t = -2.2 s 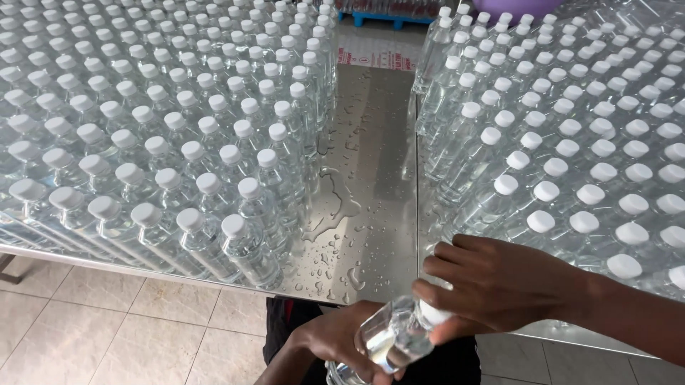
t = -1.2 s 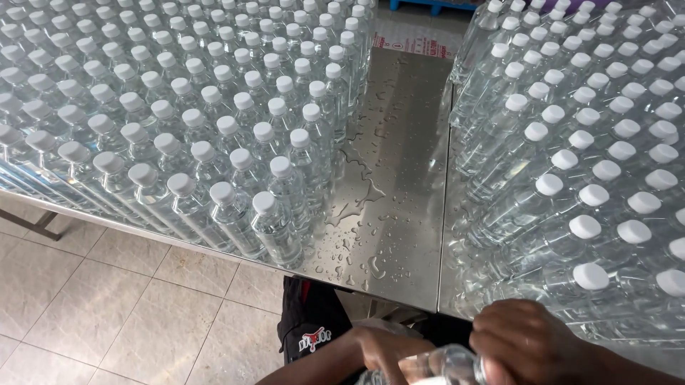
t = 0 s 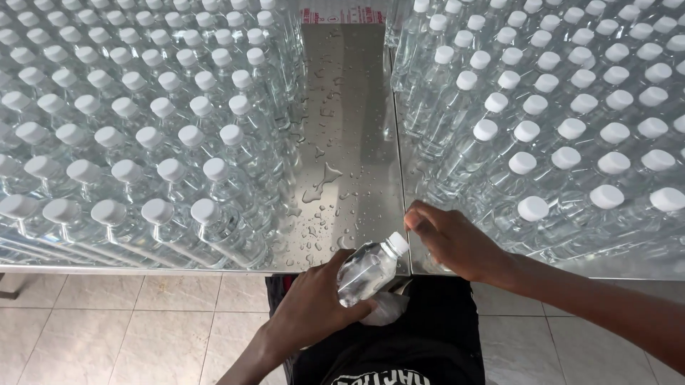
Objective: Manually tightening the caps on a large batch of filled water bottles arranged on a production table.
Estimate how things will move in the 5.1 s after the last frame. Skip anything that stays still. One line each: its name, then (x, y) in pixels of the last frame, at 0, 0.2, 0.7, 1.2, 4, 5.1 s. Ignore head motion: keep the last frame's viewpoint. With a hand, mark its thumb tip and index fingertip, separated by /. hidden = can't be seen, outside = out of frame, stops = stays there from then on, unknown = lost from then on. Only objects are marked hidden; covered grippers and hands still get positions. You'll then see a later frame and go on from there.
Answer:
clear water bottle with white cap: (366, 274) (361, 303) (377, 323) (390, 280) outside outside
clear water bottle with white cap: hidden hidden hidden hidden outside (373, 195)
left hand: (374, 304)/(356, 251) (382, 330)/(380, 287) (378, 352)/(407, 323) (399, 302)/(378, 259) (317, 233)/(319, 229) (385, 226)/(357, 162)
right hand: (411, 217)/(412, 237) (417, 261)/(407, 240) (427, 264)/(439, 275) (417, 225)/(441, 253) outside (370, 148)/(363, 140)

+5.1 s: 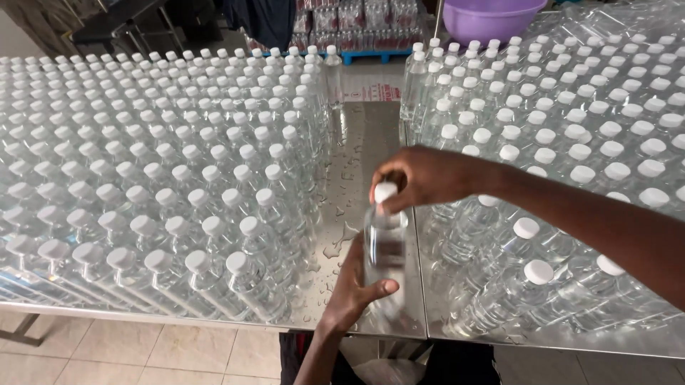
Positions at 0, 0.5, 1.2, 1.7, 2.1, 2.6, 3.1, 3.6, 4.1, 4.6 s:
clear water bottle with white cap: (385, 255) (381, 303) (375, 300) (362, 314) (382, 303) (361, 316) (365, 303) (369, 309) (402, 343) (372, 292)
left hand: (395, 284)/(371, 223) (374, 275)/(398, 270) (377, 280)/(391, 270) (366, 308)/(385, 281) (408, 294)/(396, 275) (371, 312)/(387, 288) (378, 299)/(383, 276) (344, 336)/(380, 299) (360, 327)/(402, 278) (394, 304)/(375, 250)
right hand: (382, 211)/(376, 204) (369, 203)/(367, 199) (383, 216)/(365, 215) (381, 244)/(368, 245) (369, 227)/(416, 235) (373, 238)/(389, 238) (371, 234)/(377, 235) (374, 245)/(404, 240) (399, 307)/(417, 293) (382, 220)/(414, 224)

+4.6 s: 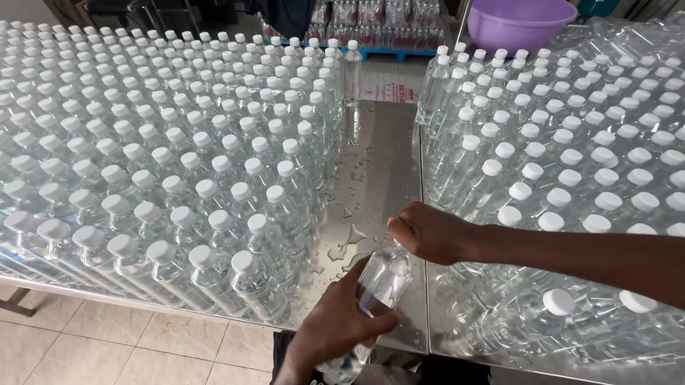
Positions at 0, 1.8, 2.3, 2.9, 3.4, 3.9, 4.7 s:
clear water bottle with white cap: (372, 299) (348, 81) stops
clear water bottle with white cap: (433, 92) (433, 92) (427, 90) (397, 102) (388, 276) (387, 286) (375, 290)
right hand: (390, 226)/(423, 234) (343, 55)/(348, 48) (427, 45)/(429, 39) (390, 86)/(400, 74) (378, 218)/(384, 220) (383, 207)/(388, 196) (392, 229)/(367, 212)

